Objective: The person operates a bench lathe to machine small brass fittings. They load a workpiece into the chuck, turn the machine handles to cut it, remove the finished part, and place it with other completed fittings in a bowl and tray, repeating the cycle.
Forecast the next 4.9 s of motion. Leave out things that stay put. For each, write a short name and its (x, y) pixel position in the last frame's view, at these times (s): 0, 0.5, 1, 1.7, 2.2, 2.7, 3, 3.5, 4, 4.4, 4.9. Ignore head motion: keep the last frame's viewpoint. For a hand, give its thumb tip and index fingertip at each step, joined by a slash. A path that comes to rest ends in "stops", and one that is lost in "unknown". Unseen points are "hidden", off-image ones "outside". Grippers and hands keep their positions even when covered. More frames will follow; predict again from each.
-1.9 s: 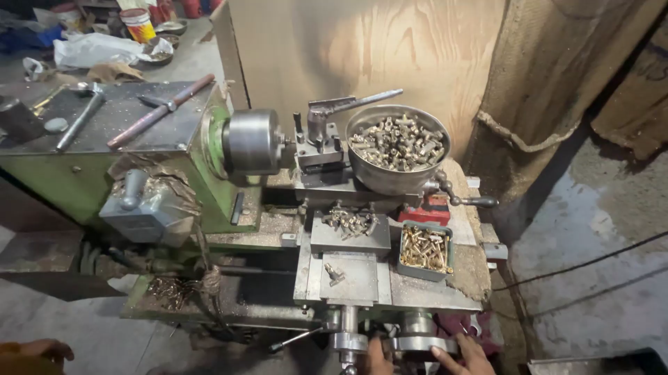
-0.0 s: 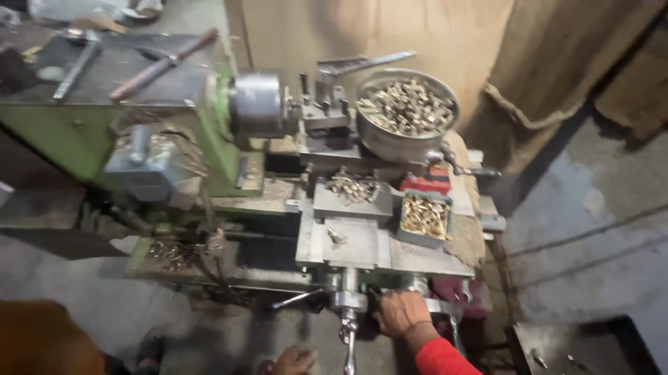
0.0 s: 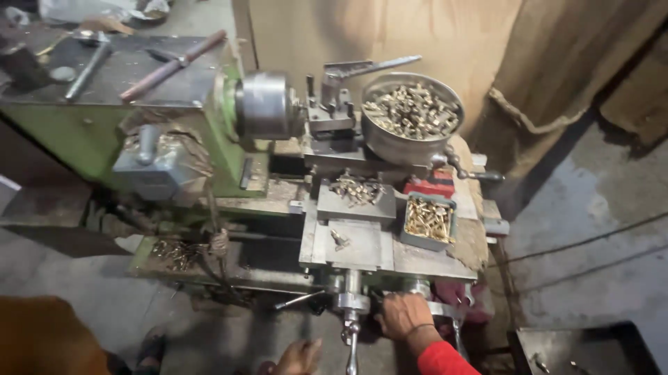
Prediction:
cross-slide crank handle: (352, 329) (354, 321) (351, 314) (359, 326) (341, 319) (346, 321) (352, 329) stops
brass tee fitting: (339, 241) (339, 241) (339, 241) (339, 241) (339, 241) (339, 241) (339, 241) (339, 241) (342, 231) (427, 272) (446, 289)
left hand: (319, 328)/(319, 343) (370, 323)/(345, 300) (382, 321)/(334, 289) (373, 333)/(344, 296) (362, 332)/(357, 293) (336, 326)/(353, 327) (349, 320)/(362, 326) (359, 331)/(363, 328) (323, 346)/(324, 344) (417, 227)/(415, 221) (428, 220)/(432, 214)
right hand: (379, 318)/(394, 315) (376, 317)/(392, 310) (421, 330)/(435, 309) (416, 354)/(428, 343) (380, 347)/(389, 330) (443, 354)/(454, 335) (450, 357)/(469, 340) (442, 324)/(458, 307) (335, 244)/(336, 230) (426, 271)/(431, 254) (459, 286)/(463, 271)

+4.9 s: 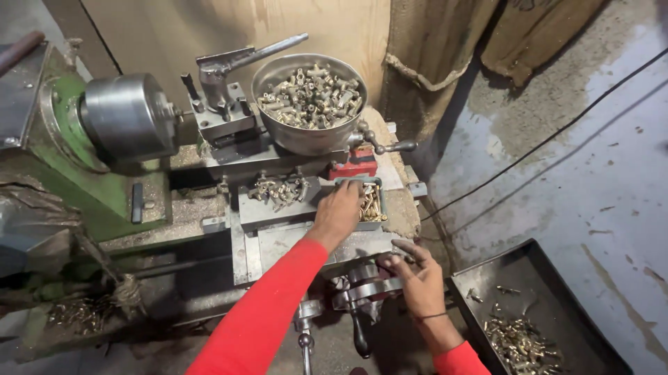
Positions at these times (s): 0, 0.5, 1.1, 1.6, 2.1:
brass tee fitting: (388, 260) (343, 254) (345, 249) (382, 256) (523, 345)
small brass pin: (358, 189) (352, 254) (377, 208) (377, 208) hidden
left hand: (355, 200)/(358, 193) (340, 245)/(339, 232) (270, 291)/(269, 297) unknown
right hand: (398, 256)/(398, 241) (352, 264)/(357, 233) (346, 256)/(351, 230) (398, 272)/(390, 253) (512, 336)/(522, 331)

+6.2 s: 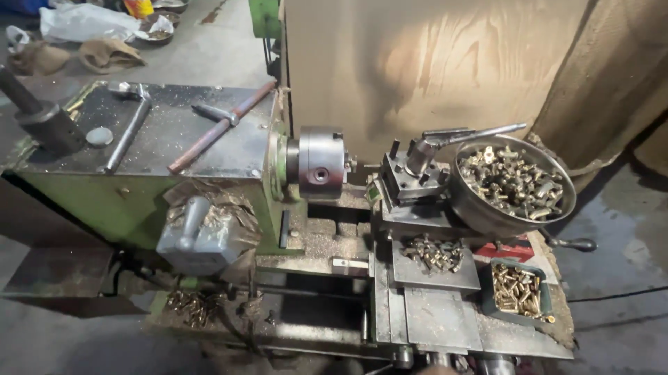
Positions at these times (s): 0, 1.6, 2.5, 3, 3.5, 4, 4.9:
T-handle chuck key: (223, 124) (223, 124) (249, 126) (319, 127) (307, 129) (316, 128) (300, 123)
steel lathe chuck: (322, 162) (315, 154) (313, 164) (302, 158) (316, 163) stops

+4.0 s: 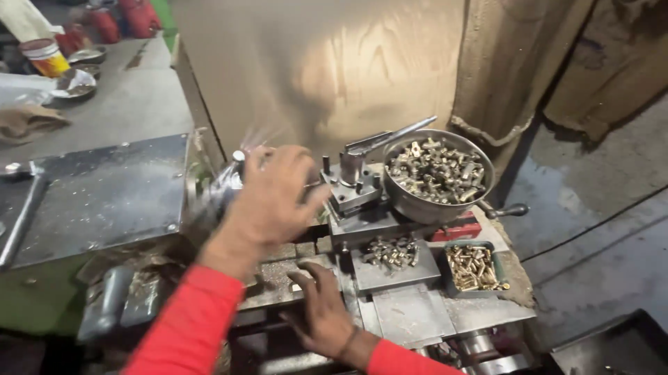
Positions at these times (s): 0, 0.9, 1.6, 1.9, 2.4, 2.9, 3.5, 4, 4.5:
T-handle chuck key: (239, 161) (230, 157) (232, 168) (232, 168) (232, 168) (230, 158) (229, 146) (229, 161) (236, 162)
brass tee fitting: (285, 187) (285, 187) (294, 187) (299, 187) hidden hidden hidden hidden hidden
brass tee fitting: hidden hidden (383, 306) (398, 323) (431, 307) (343, 294) (292, 194) (283, 195) (284, 194)
left hand: (331, 194)/(304, 172) (242, 159)/(226, 151) (284, 195)/(291, 154) (304, 201)/(296, 174) (376, 324)/(384, 313) (243, 157)/(240, 132) (242, 151)/(232, 139) (236, 156)/(222, 143) (211, 164)/(209, 170)
right hand: (290, 310)/(299, 267) (419, 173)/(404, 160) (394, 315)/(391, 293) (405, 335)/(404, 321) (437, 321)/(438, 305) (352, 294)/(347, 281) (302, 189)/(299, 187) (290, 190)/(287, 186) (289, 188)/(287, 185)

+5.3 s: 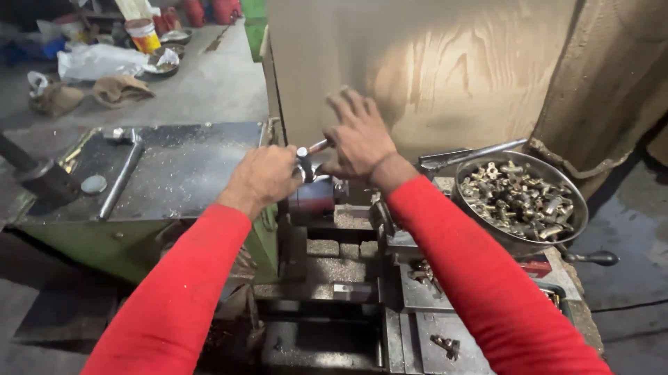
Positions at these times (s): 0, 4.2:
T-handle chuck key: (304, 155) (200, 162)
left hand: (294, 167)/(287, 164) outside

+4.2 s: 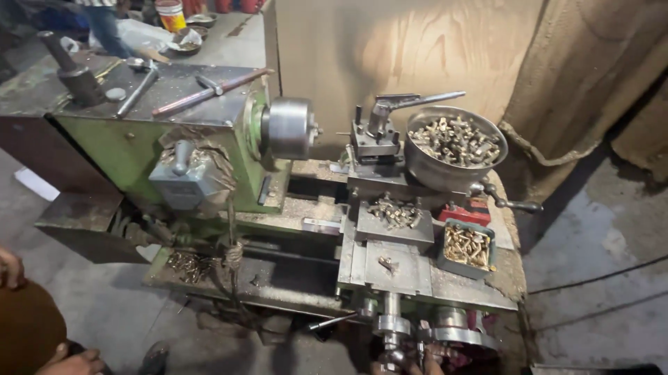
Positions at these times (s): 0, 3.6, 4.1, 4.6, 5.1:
left hand: (76, 329)/(117, 350) outside/(307, 369) (409, 347)/(408, 320) (415, 341)/(416, 318) (429, 346)/(417, 325)

